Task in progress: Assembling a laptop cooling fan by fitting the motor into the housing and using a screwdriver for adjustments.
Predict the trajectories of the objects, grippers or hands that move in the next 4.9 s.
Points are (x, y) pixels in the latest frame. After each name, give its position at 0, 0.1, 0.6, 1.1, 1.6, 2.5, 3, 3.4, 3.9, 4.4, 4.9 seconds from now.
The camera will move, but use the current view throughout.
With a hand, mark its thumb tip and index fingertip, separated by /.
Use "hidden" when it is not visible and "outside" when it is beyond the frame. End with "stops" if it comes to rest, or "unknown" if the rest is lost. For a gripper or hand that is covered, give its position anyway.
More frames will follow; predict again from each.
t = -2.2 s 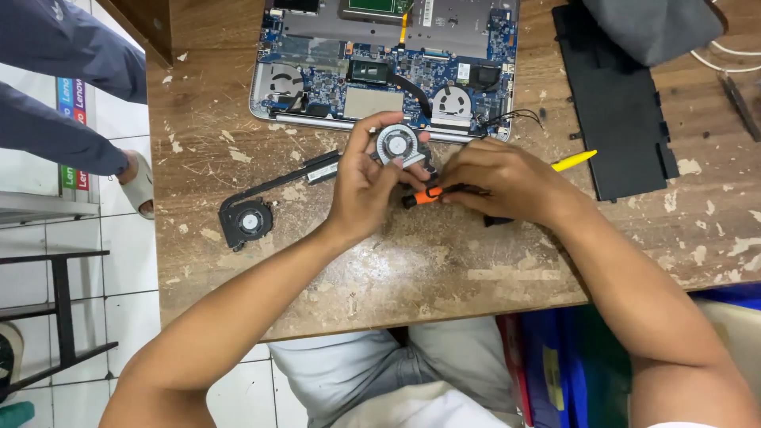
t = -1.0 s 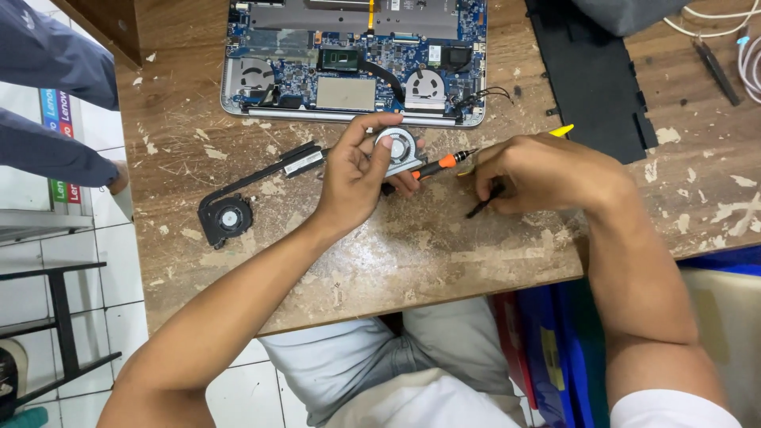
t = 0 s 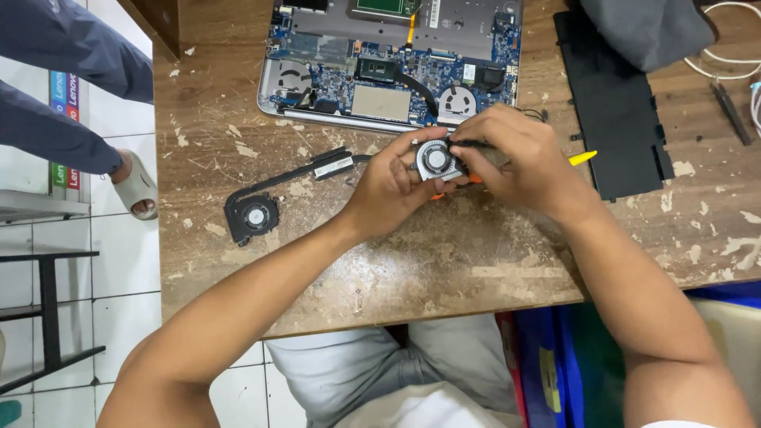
small black brush: (468, 144) (465, 140) (448, 172) (445, 144) (460, 151) (463, 154) (447, 170) (443, 176) (448, 168) (459, 148) (452, 149)
left hand: (444, 185)/(446, 131) (449, 188)/(453, 133) (437, 196)/(445, 137) (440, 184)/(448, 126) (435, 176)/(440, 122) (434, 183)/(439, 125) (410, 156)/(431, 122) (407, 156)/(425, 125) (412, 158)/(429, 129) (416, 158)/(435, 119) (435, 179)/(457, 141)
right hand: (455, 146)/(453, 143) (450, 142)/(448, 140) (437, 180)/(437, 176) (431, 143)/(437, 143) (453, 157)/(456, 153) (454, 161)/(458, 155) (432, 173)/(436, 173) (431, 179)/(431, 179) (438, 172)/(440, 167) (456, 152)/(458, 148) (443, 153)/(442, 152)

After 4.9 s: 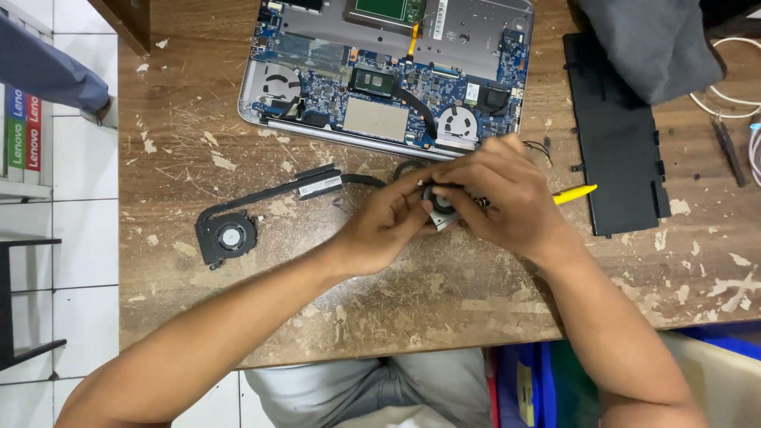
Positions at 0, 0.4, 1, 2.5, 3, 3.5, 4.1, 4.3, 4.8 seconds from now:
small round cooling fan on silver plate: (441, 202) (437, 185) (435, 192) (437, 194) (438, 190) (436, 178) (436, 172) (432, 171) (448, 195)
small black brush: (452, 187) (459, 205) (456, 197) hidden (450, 182) (467, 176) (489, 167) (476, 177) (461, 177)
left hand: (429, 211)/(455, 172) (426, 212)/(443, 154) (431, 215)/(448, 160) (437, 210)/(451, 155) (436, 210)/(449, 156) (434, 210)/(446, 155) (424, 194)/(435, 146) (418, 195)/(427, 150) (439, 214)/(450, 162)
right hand: (441, 187)/(440, 187) (451, 202)/(452, 202) (439, 197)/(440, 195) (446, 180)/(444, 180) (446, 182)/(445, 182) (435, 193)/(434, 191) (476, 169)/(483, 163) (462, 180)/(464, 178) (449, 177)/(450, 178)

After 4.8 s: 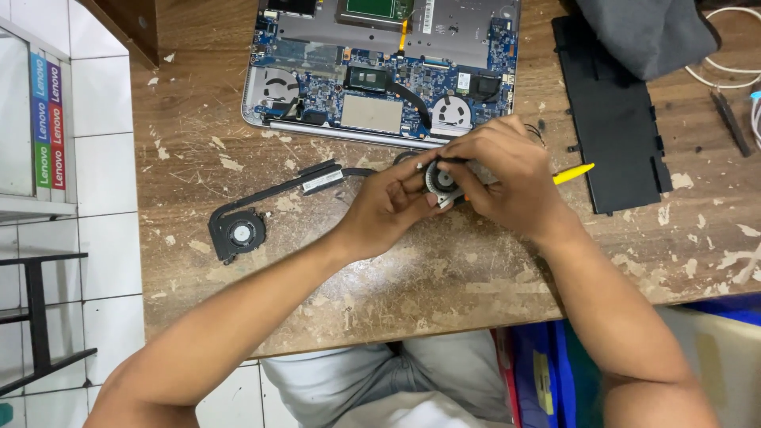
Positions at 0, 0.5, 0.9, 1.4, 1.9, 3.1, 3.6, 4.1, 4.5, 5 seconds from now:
small round cooling fan on silver plate: (444, 180) (436, 163) (434, 181) (424, 159) (416, 153) (407, 172) (402, 170) (407, 173) (415, 181) (419, 187)
small black brush: (454, 160) (455, 160) (456, 160) (457, 159) (454, 162) (451, 152) (442, 171) (449, 167) (443, 168) (432, 164)
left hand: (436, 199)/(444, 148) (430, 196)/(442, 142) (439, 203)/(440, 146) (422, 186)/(420, 131) (420, 178)/(408, 127) (417, 182)/(410, 134) (416, 177)/(407, 131) (422, 185)/(418, 138) (433, 197)/(435, 155) (434, 205)/(436, 162)
right hand: (443, 161)/(443, 162) (432, 184)/(431, 184) (436, 168)/(435, 168) (445, 166)/(448, 165) (445, 164)/(445, 164) (429, 158)/(432, 153) (425, 171)/(427, 173) (427, 169)/(431, 169) (428, 173)/(431, 169) (419, 170)/(416, 164)

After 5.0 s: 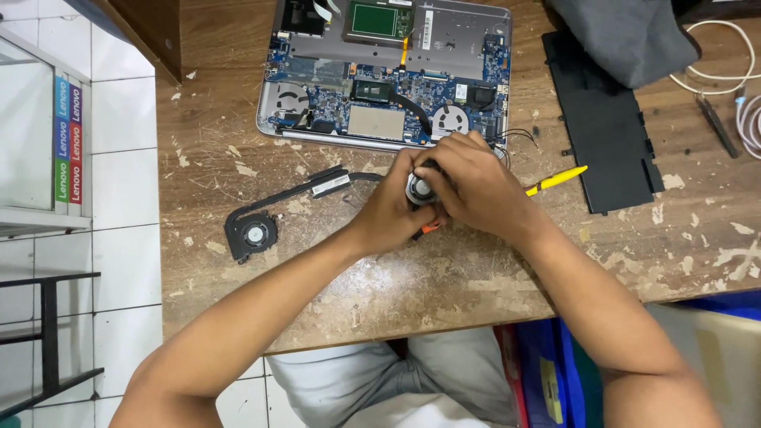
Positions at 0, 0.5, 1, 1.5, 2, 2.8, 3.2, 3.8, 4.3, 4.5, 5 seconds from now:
small round cooling fan on silver plate: (421, 188) (432, 172) (440, 177) (437, 170) (430, 165) (438, 169) (445, 188) (443, 170) (434, 162) (437, 165) (435, 194)
small black brush: (433, 165) (457, 148) (457, 157) (458, 149) (465, 148) (470, 152) (463, 164) (476, 151) (500, 146) (503, 152) hidden
left hand: (436, 205)/(437, 164) (439, 195)/(435, 151) (440, 199)/(445, 150) (436, 192)/(441, 147) (438, 187)/(425, 140) (439, 192)/(438, 143) (429, 181)/(458, 173) (428, 178)/(453, 148) (429, 180)/(440, 133) (416, 166)/(448, 141) (414, 167)/(457, 179)
right hand: (421, 171)/(418, 166) (445, 151)/(442, 152) (442, 158)/(437, 158) (443, 153)/(441, 154) (447, 147)/(445, 148) (454, 147)/(447, 149) (443, 163)/(441, 166) (455, 152)/(451, 153) (488, 143)/(486, 147) (492, 148)/(486, 150) (444, 193)/(439, 190)

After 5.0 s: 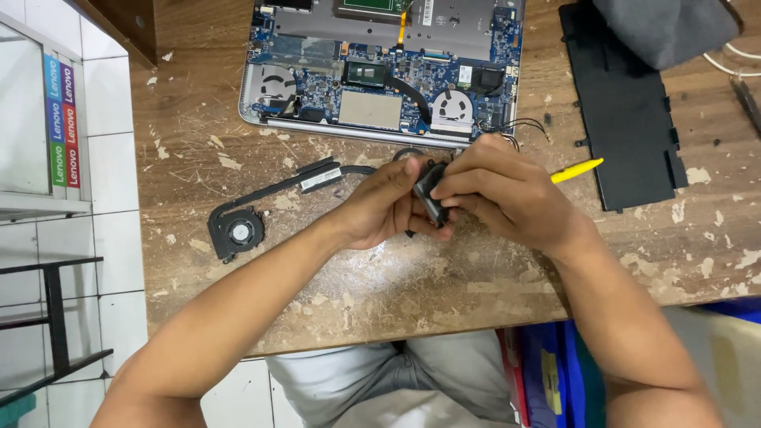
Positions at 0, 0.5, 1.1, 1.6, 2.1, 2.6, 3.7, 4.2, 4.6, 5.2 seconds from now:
small round cooling fan on silver plate: (432, 193) (432, 200) (442, 194) (440, 181) (428, 164) (424, 163) (447, 183) (438, 191) (426, 173) (416, 158)
small black brush: hidden hidden hidden (476, 157) (499, 148) (478, 151) (485, 152) (468, 182) (470, 189) (459, 174)
left hand: (408, 164)/(457, 176) (418, 164)/(454, 190) (429, 193)/(462, 173) (430, 207)/(440, 150) (427, 189)/(423, 134) (435, 197)/(408, 143) (444, 208)/(458, 156) (428, 200)/(449, 160) (424, 200)/(436, 142) (421, 186)/(412, 122)
right hand: (439, 196)/(434, 193) (434, 189)/(432, 188) (446, 174)/(443, 174) (459, 160)/(453, 162) (483, 146)/(478, 151) (458, 150)/(456, 153) (453, 151)/(450, 156) (432, 191)/(431, 197) (449, 193)/(447, 197) (458, 183)/(458, 186)

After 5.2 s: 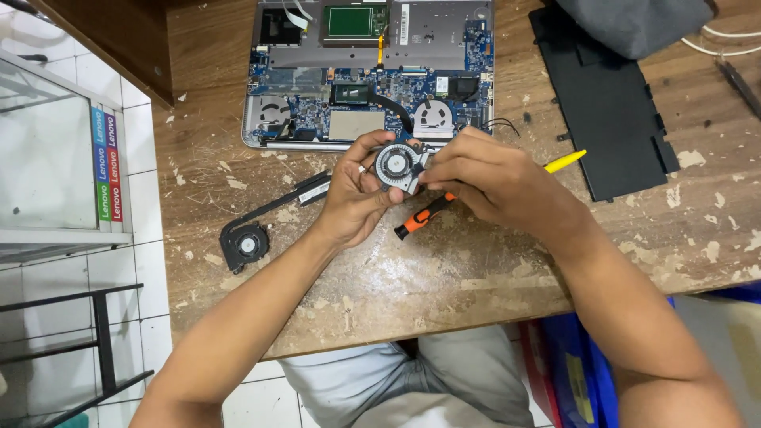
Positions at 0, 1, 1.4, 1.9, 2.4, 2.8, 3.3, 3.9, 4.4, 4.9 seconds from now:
small round cooling fan on silver plate: (397, 165) (410, 166) (414, 172) (426, 181) (412, 172) (407, 162) (403, 160) (404, 163) (409, 165) (411, 167)
small black brush: (426, 174) (423, 181) (421, 183) (446, 151) (454, 150) (458, 149) (460, 143) (445, 141) (442, 140) (439, 146)
left hand: (402, 190)/(391, 133) (428, 195)/(409, 142) (436, 201)/(423, 141) (440, 212)/(429, 148) (428, 203)/(415, 141) (424, 191)/(405, 133) (414, 183)/(398, 123) (421, 191)/(399, 133) (425, 191)/(406, 134) (425, 193)/(411, 133)
right hand: (426, 182)/(426, 185) (401, 189)/(401, 187) (413, 195)/(403, 184) (422, 158)/(426, 155) (436, 157)/(447, 171) (438, 155)/(451, 174) (430, 147)/(444, 150) (420, 147)/(436, 154) (414, 144)/(430, 156) (414, 144)/(425, 147)

